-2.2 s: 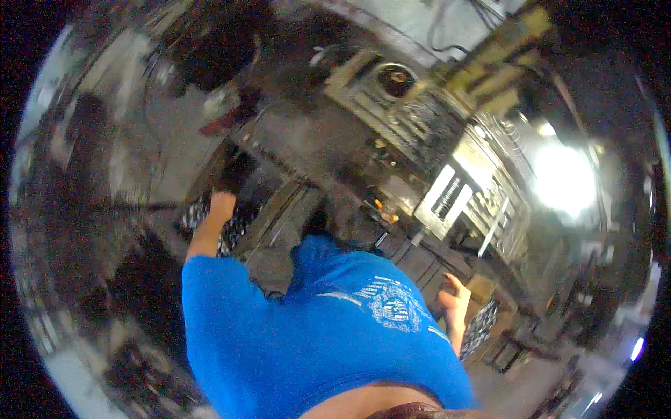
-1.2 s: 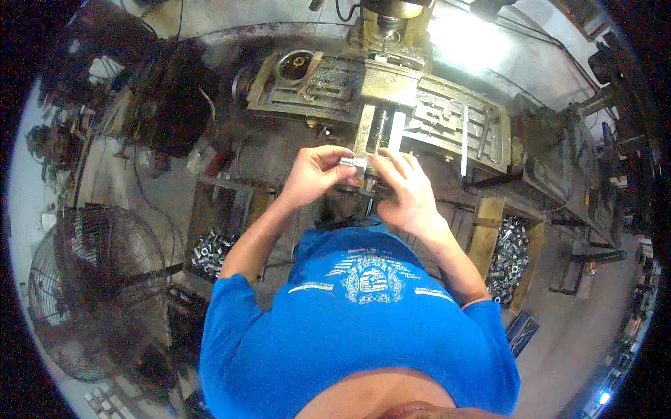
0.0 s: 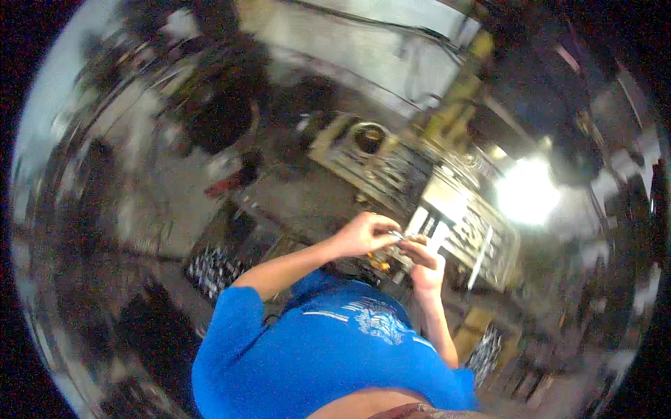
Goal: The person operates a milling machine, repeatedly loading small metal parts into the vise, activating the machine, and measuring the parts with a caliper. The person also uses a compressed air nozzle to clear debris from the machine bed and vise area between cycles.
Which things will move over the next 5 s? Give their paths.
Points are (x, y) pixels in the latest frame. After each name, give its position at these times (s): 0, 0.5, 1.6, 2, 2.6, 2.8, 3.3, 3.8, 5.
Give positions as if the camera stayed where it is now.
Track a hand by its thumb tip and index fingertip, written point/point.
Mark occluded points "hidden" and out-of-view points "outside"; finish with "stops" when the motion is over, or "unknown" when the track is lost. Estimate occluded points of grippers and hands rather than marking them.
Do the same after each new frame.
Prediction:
small metal hex part: (398, 236) (426, 168) (438, 168) (438, 166) (443, 171) stops
left hand: (396, 239)/(399, 232) (419, 166)/(421, 163) (434, 165)/(435, 166) (433, 165)/(434, 164) (436, 166)/(433, 168) (436, 162)/(432, 166) (414, 148)/(412, 150) (374, 164)/(375, 147) (372, 147)/(373, 137)
right hand: (410, 266)/(407, 243) (439, 330)/(444, 311) (423, 345)/(432, 329) (420, 350)/(429, 334) (418, 351)/(428, 336) (421, 352)/(429, 335) (427, 347)/(437, 333) (428, 337)/(436, 322) (431, 343)/(439, 329)

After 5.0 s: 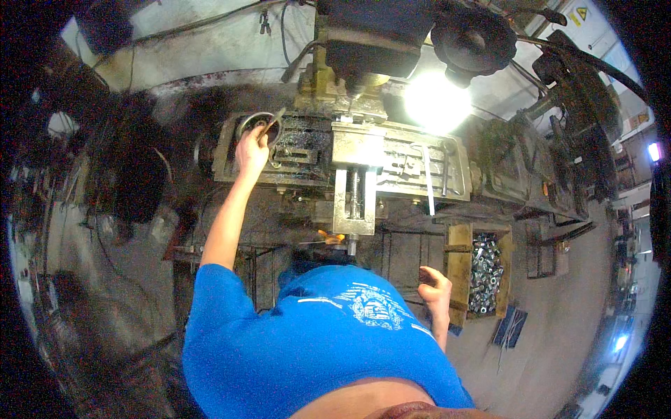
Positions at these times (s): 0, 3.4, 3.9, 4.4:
long metal feed lever: (598, 61) hidden hidden (601, 162)
left hand: (266, 137)/(262, 128) (334, 116)/(330, 120) (334, 122)/(331, 120) (340, 132)/(331, 119)

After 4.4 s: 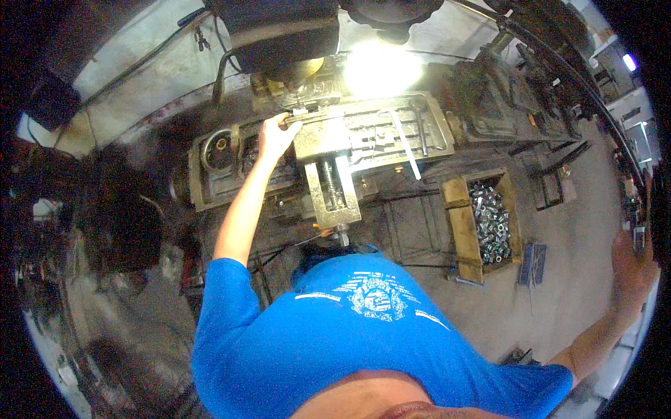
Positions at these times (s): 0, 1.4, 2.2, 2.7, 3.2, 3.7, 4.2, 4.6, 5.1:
long metal feed lever: (587, 89) (477, 122) (454, 116) (469, 116) (462, 111) (457, 107) (454, 106) (449, 105) (439, 104)
left hand: (298, 125)/(285, 115) (287, 123)/(284, 112) (282, 123)/(274, 113) (268, 184)/(263, 175) (297, 266)/(296, 259) (300, 280)/(297, 274) (282, 285)/(279, 279) stops
right hand: (626, 218)/(645, 183) (508, 241)/(511, 216) (487, 238)/(489, 209) (487, 235)/(488, 204) (479, 230)/(479, 200) (473, 226)/(474, 194) (469, 221)/(471, 190) (462, 219)/(464, 189) (451, 210)/(452, 185)

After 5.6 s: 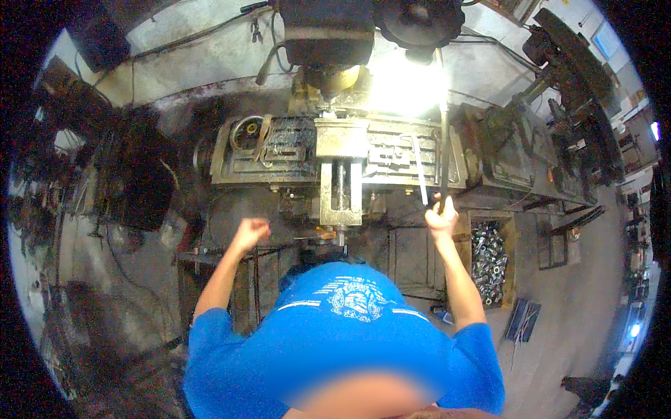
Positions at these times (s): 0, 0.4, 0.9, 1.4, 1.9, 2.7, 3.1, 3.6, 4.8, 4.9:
small metal hex part: (327, 114) (327, 114) (321, 116) (315, 163) (397, 214) (469, 240) hidden hidden hidden hidden
small metal hex part: hidden hidden hidden hidden hidden hidden hidden hidden (216, 284) (238, 266)
long metal feed lever: (445, 134) (500, 94) (585, 34) hidden hidden hidden hidden hidden hidden hidden
left hand: (268, 228)/(269, 224) (307, 119)/(309, 122) (313, 115)/(311, 119) (306, 163)/(309, 163) (379, 223)/(381, 220) (367, 236)/(368, 229) (256, 268)/(254, 258) (216, 316)/(212, 316) (212, 286)/(213, 286) (229, 268)/(229, 267)
right hand: (431, 208)/(437, 198) (565, 350)/(584, 307) (524, 303)/(526, 279) (398, 255)/(393, 227) (380, 257)/(383, 228) (457, 264)/(458, 248) (470, 251)/(472, 241) (451, 230)/(449, 220) (439, 241)/(431, 226) (419, 246)/(409, 226)

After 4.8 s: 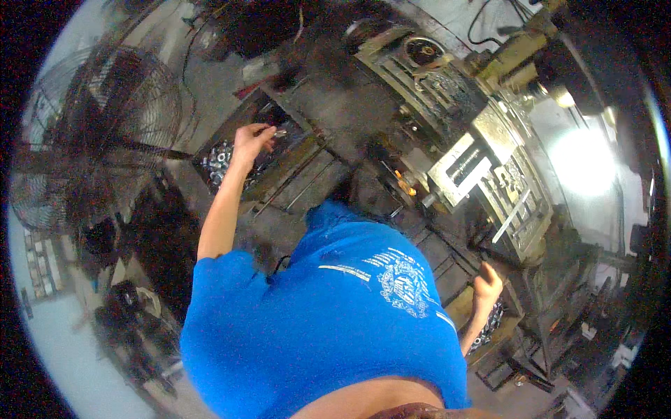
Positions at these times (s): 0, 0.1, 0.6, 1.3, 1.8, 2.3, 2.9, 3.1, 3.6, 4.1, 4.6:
small metal hex part: (280, 133) (326, 137) (462, 197) (480, 152) (482, 155) (483, 162) (487, 152) (486, 136) (479, 90) (494, 96) (495, 98)
left hand: (277, 131)/(275, 131) (315, 130)/(313, 129) (440, 186)/(440, 184) (463, 153)/(466, 157) (465, 156)/(468, 162) (463, 159)/(466, 163) (467, 150)/(471, 154) (466, 131)/(469, 136) (465, 86)/(465, 90) (484, 91)/(484, 93) (484, 96)/(486, 98)
right hand: (477, 278)/(482, 262) (469, 267)/(477, 245) (438, 237)/(445, 203) (462, 196)/(496, 164) (453, 202)/(480, 167) (459, 208)/(489, 175) (457, 213)/(484, 185) (461, 211)/(467, 196) (446, 229)/(456, 197) (451, 238)/(455, 218) (447, 265)/(456, 254)

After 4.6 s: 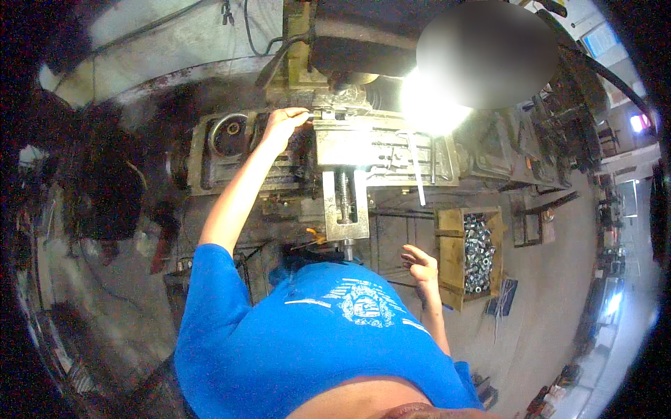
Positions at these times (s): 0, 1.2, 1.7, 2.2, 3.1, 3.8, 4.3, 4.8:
wooden-handled brush: (251, 128) (251, 128) (251, 128) (241, 133) (278, 124) (250, 139) stops
left hand: (307, 114)/(309, 112) (314, 114)/(313, 118) (262, 133)/(259, 127) (237, 154)/(232, 142) (256, 143)/(255, 134) (245, 157)/(239, 145) (305, 129)/(311, 109) (302, 130)/(311, 112)
right hand: (408, 267)/(407, 245) (414, 276)/(411, 257) (428, 264)/(424, 247) (422, 258)/(419, 237) (430, 262)/(426, 245) (448, 252)/(445, 233) unknown

